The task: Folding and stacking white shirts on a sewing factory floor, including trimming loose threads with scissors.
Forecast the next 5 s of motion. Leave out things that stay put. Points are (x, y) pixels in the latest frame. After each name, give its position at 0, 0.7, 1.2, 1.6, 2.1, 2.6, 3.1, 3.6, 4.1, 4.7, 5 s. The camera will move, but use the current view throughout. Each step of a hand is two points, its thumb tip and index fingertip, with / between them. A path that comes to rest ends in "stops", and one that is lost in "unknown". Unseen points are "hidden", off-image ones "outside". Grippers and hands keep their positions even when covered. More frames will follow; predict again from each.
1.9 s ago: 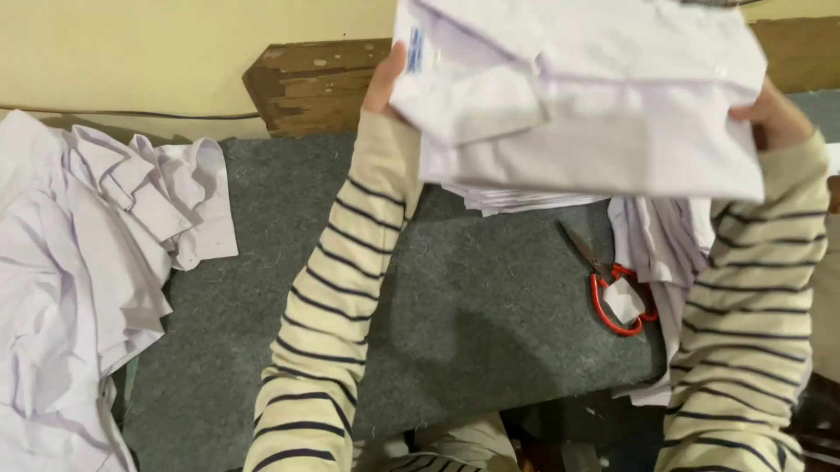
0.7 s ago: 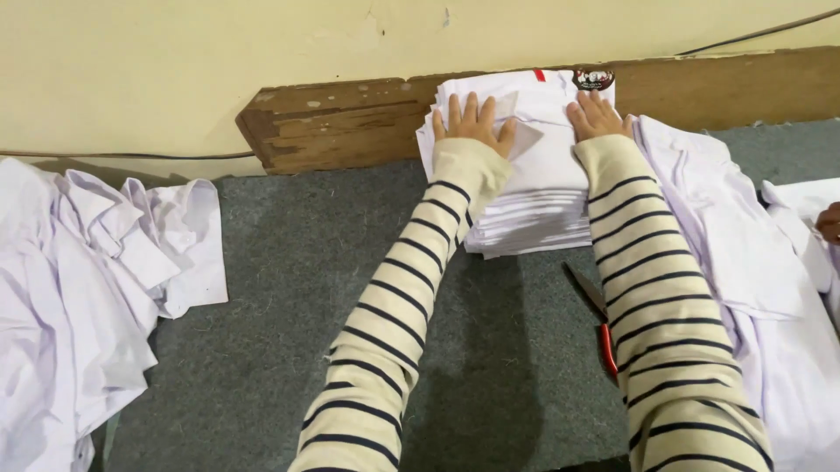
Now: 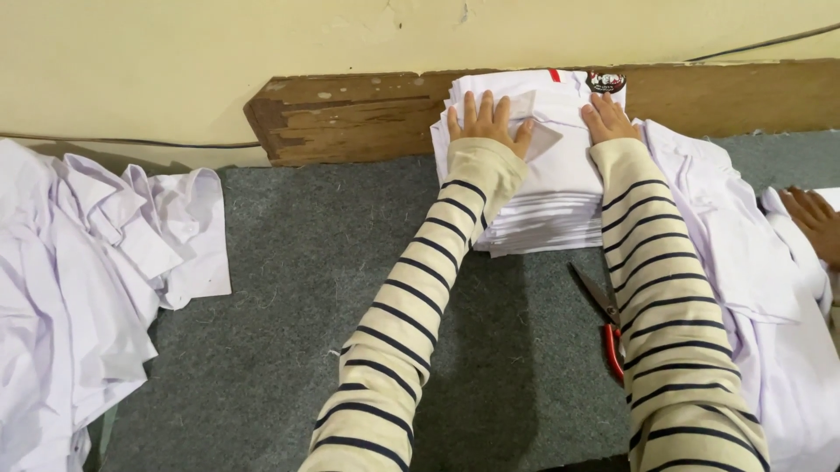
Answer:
white short-sleeved shirt with badge: (46, 315) (46, 315) (46, 315) outside (36, 387) (213, 414) outside (331, 404) (350, 375) (364, 398) (362, 401)
left hand: (530, 121)/(505, 101) (318, 189)/(312, 148) (19, 427)/outside (6, 445)/(13, 438) outside outside outside/(216, 448) (200, 437)/(137, 404) outside outside outside/(265, 446)
right hand: (583, 105)/(591, 94) (604, 60)/(612, 41) (154, 293)/(136, 270) (109, 357)/(104, 351) (121, 263)/(103, 278) (194, 340)/(190, 317) outside (435, 302)/(452, 239) (471, 465)/(482, 462) outside (388, 462)/(395, 433)

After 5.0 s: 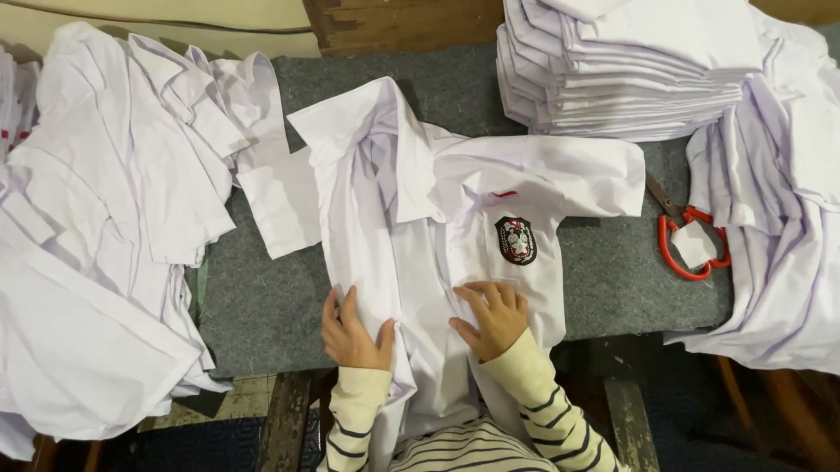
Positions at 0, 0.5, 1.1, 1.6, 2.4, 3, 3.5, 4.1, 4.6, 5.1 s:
white short-sleeved shirt with badge: (433, 262) (429, 287) (452, 273) (475, 243) (439, 258) (440, 259) (446, 260) (443, 262) (453, 261) (454, 256)
left hand: (384, 320)/(350, 292) (339, 340)/(333, 312) (371, 220)/(370, 228) (427, 129)/(415, 91) (331, 332)/(316, 319) (378, 347)/(367, 335) (478, 348)/(458, 311) (403, 382)/(394, 383) (427, 404)/(431, 387) (279, 260)/(262, 271)
right hand: (454, 317)/(460, 293) (549, 334)/(542, 308) (708, 219)/(706, 228) (762, 196)/(786, 184) (528, 257)/(515, 243) (409, 196)/(406, 199) (391, 241)/(407, 173) (394, 226)/(418, 192) (461, 164)/(457, 156) (459, 156)/(462, 143)

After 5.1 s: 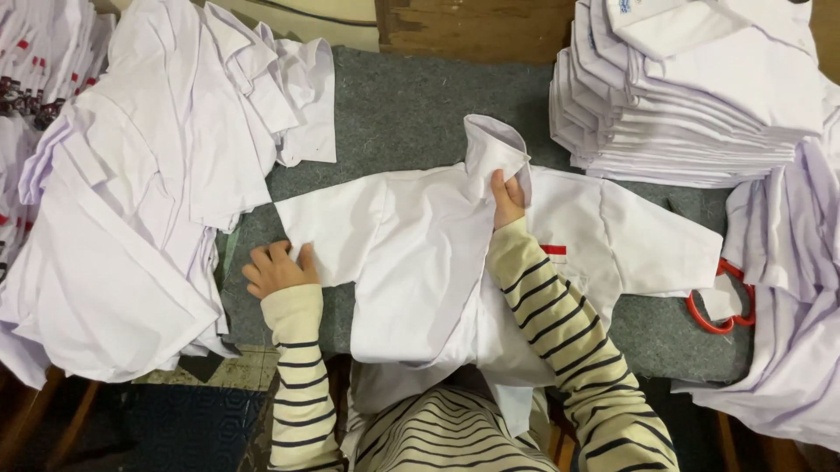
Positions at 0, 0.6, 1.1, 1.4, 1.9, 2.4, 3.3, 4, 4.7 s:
left hand: (303, 243)/(285, 251) (304, 225)/(281, 213) (429, 159)/(411, 152) (410, 157)/(391, 149) (393, 146)/(382, 141) (401, 156)/(384, 150) (414, 162)/(406, 157) stops
right hand: (495, 171)/(500, 160) (472, 184)/(478, 176) (471, 193)/(467, 166) (538, 161)/(542, 143) (556, 177)/(606, 161) (579, 181)/(582, 190) (469, 151)/(476, 146) stops

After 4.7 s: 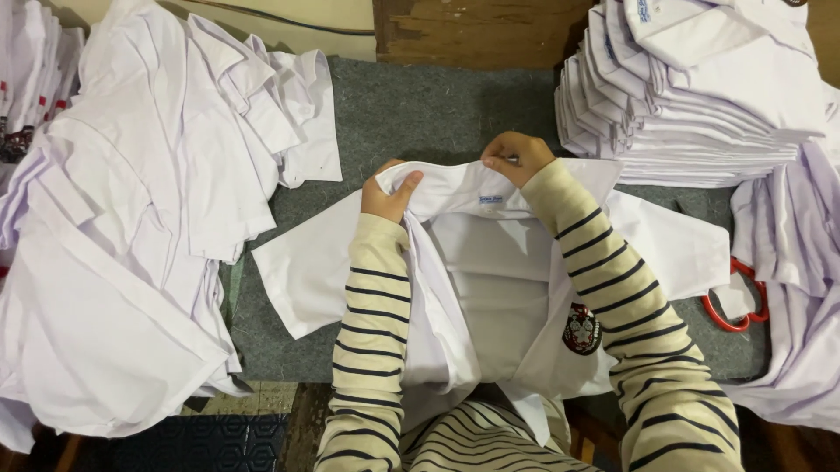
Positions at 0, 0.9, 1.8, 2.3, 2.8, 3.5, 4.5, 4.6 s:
white short-sleeved shirt with badge: (486, 282) (499, 280) (500, 282) (503, 278) (503, 279) (496, 277) stops
red-handled scissors: (731, 269) (731, 269) (731, 269) (731, 269) (724, 280) (715, 290) (556, 226) (558, 227)
small white fabric scrap: (735, 299) (735, 299) (751, 281) (720, 187) stops
left hand: (422, 173)/(413, 169) (483, 183)/(475, 178) (473, 175)/(468, 181) (473, 174)/(470, 181) (475, 174)/(470, 182) (465, 169)/(464, 170) (475, 180)/(471, 176) (477, 183)/(472, 178)
right hand: (483, 158)/(484, 152) (587, 196)/(592, 189) (749, 279)/(766, 279) (751, 246)/(761, 239) (701, 296)/(727, 283) (684, 307)/(707, 305) (547, 258)/(570, 233) (548, 258)/(572, 233)

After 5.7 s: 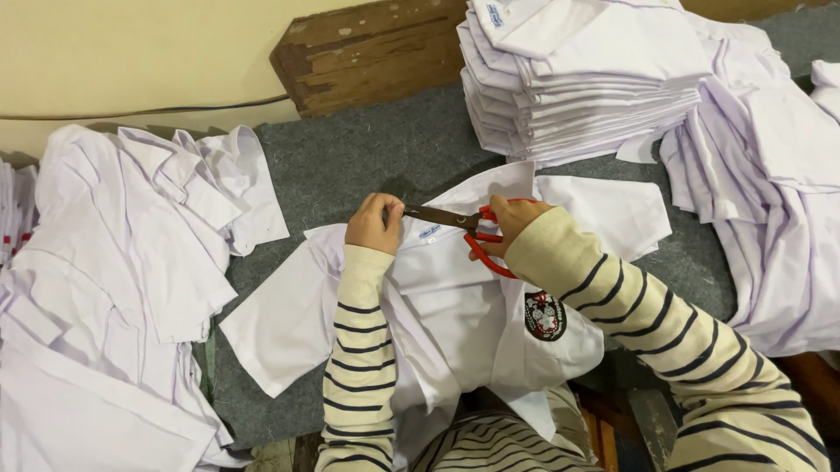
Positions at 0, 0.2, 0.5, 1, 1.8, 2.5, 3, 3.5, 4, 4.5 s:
red-handled scissors: (471, 223) (472, 226) (475, 228) (475, 230) (474, 231) (460, 227) (470, 198) (533, 233) (488, 242) (587, 255)
left hand: (402, 206)/(398, 211) (401, 205)/(398, 209) (411, 211)/(405, 213) (410, 213)/(404, 217) (412, 211)/(403, 217) (408, 206)/(400, 214) (374, 195)/(377, 195) (410, 221)/(404, 222) (404, 214)/(398, 220) (368, 203)/(378, 210)
right hand: (477, 256)/(496, 221) (473, 260)/(499, 223) (478, 263)/(504, 226) (476, 271)/(505, 228) (480, 263)/(502, 232) (462, 264)/(488, 223) (466, 231)/(492, 210) (531, 268)/(554, 242) (497, 279)/(512, 245) (584, 279)/(605, 276)

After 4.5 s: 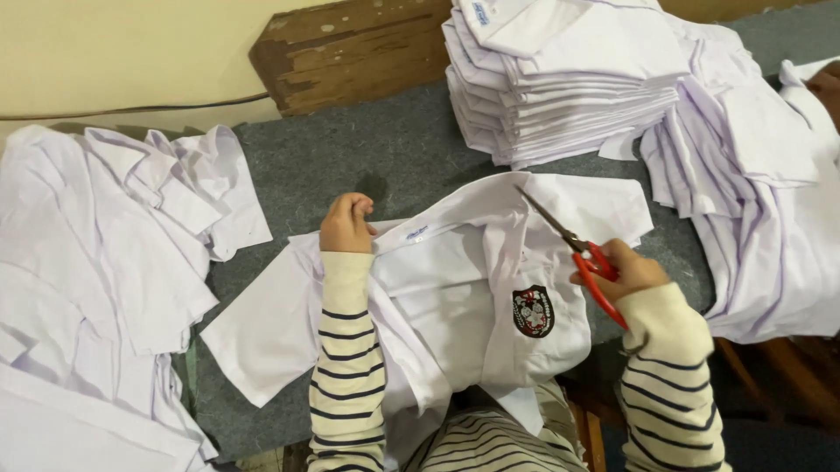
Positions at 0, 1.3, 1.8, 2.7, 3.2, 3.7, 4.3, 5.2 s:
red-handled scissors: (579, 248) (665, 230) (664, 214) stops
left hand: (359, 201)/(369, 207) (352, 199)/(352, 211) (225, 150)/(198, 61) (392, 344)/(374, 338) (327, 384)/(324, 369) (284, 310)/(267, 298) (302, 216)/(299, 219) (356, 252)/(350, 251)
right hand: (577, 271)/(596, 268) (650, 231)/(678, 216) (580, 245)/(600, 230) (516, 314)/(525, 293) (570, 309)/(572, 287) (562, 241)/(572, 215) (539, 173)/(534, 166) (399, 283)/(382, 214)

